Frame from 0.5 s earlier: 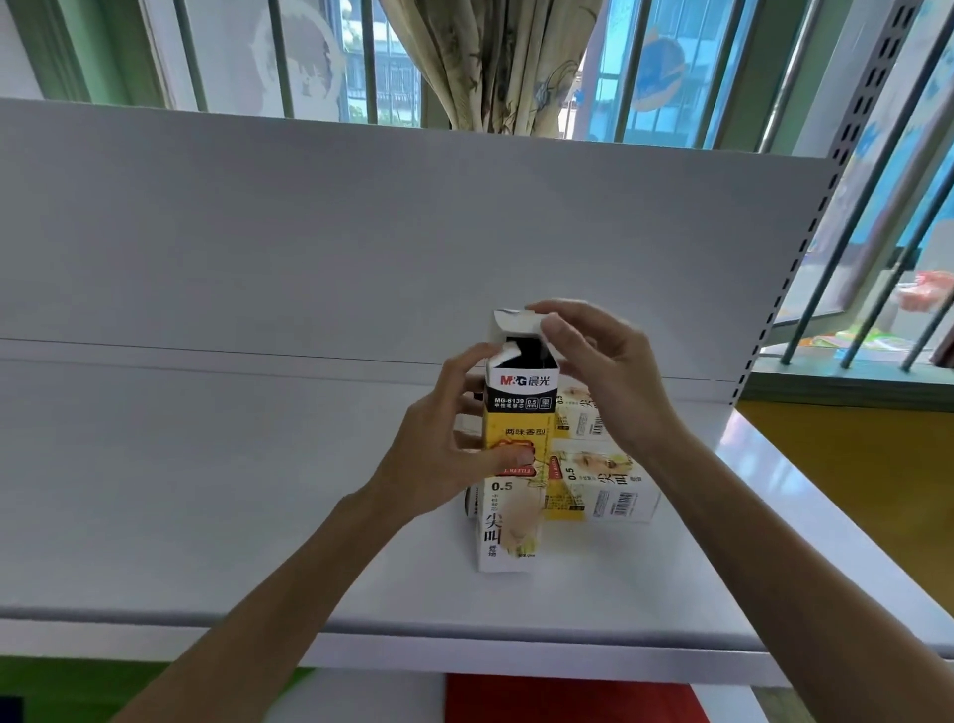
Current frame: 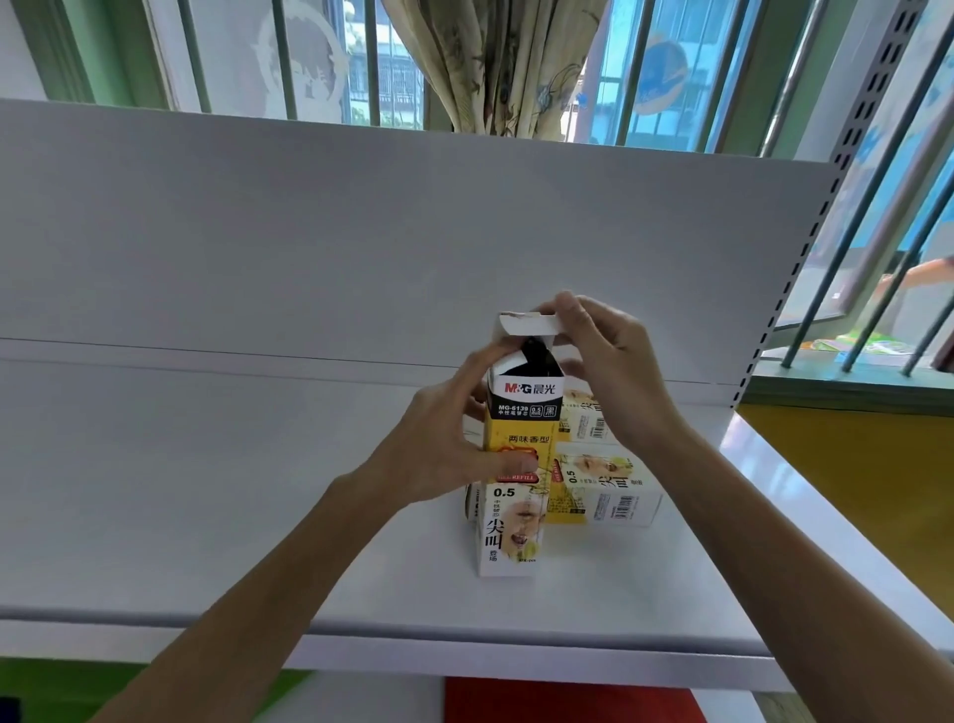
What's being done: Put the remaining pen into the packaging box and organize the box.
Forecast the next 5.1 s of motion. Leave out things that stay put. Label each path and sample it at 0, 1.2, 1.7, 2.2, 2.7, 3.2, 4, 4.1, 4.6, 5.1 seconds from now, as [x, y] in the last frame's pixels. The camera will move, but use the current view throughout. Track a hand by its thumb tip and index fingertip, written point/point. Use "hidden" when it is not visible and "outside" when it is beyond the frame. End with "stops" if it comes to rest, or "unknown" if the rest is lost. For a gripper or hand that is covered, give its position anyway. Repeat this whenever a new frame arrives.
yellow and white pen box: [519, 459] [516, 462] [514, 466] [516, 469] [509, 459] [548, 517] [541, 494] stops
yellow and white pen box: [578, 416] [578, 416] [578, 416] [578, 416] [578, 416] [578, 416] [531, 401] [530, 403] [351, 393] [338, 479]
left hand: [538, 457]/[523, 334] [533, 465]/[505, 359] [536, 463]/[499, 347] [515, 411]/[513, 376] [442, 408]/[436, 372] [517, 521]/[481, 432] [453, 424]/[449, 415] [429, 430]/[429, 423] [394, 330]/[343, 292] [426, 411]/[369, 322]
right hand: [555, 299]/[524, 317] [538, 347]/[519, 332] [531, 375]/[517, 357] [519, 421]/[538, 350] [544, 544]/[550, 455] [593, 546]/[616, 474] [526, 417]/[530, 397] [527, 417]/[530, 399] [346, 412]/[380, 307] [406, 391]/[425, 322]

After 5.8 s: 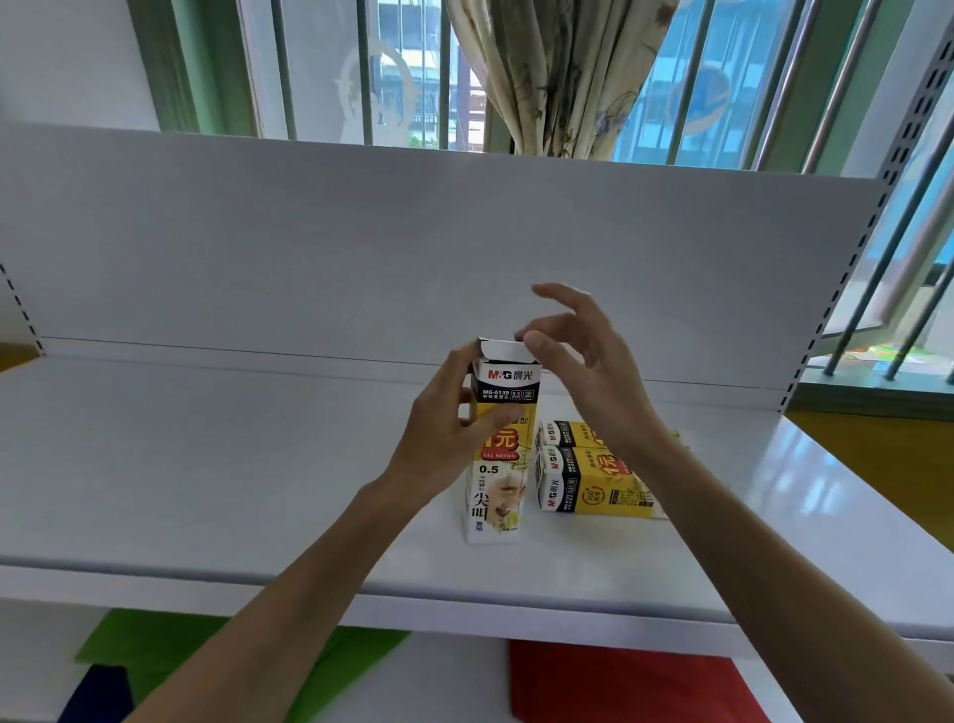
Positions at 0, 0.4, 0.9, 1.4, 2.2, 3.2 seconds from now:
yellow and white pen box: [607, 483] [607, 483] [607, 483] [607, 483] [607, 483] [616, 437]
yellow and white pen box: [501, 444] [496, 453] [494, 463] [511, 439] [698, 524] [725, 470]
yellow and white pen box: [590, 434] [590, 434] [590, 434] [590, 434] [590, 434] [683, 405]
left hand: [517, 397]/[494, 341] [519, 401]/[483, 333] [520, 398]/[503, 340] [470, 367]/[431, 362] [584, 475]/[531, 416] [581, 441]/[548, 411]
right hand: [526, 334]/[527, 296] [516, 347]/[505, 332] [515, 357]/[504, 354] [536, 490]/[568, 406] [695, 479]/[704, 438] [684, 432]/[671, 438]

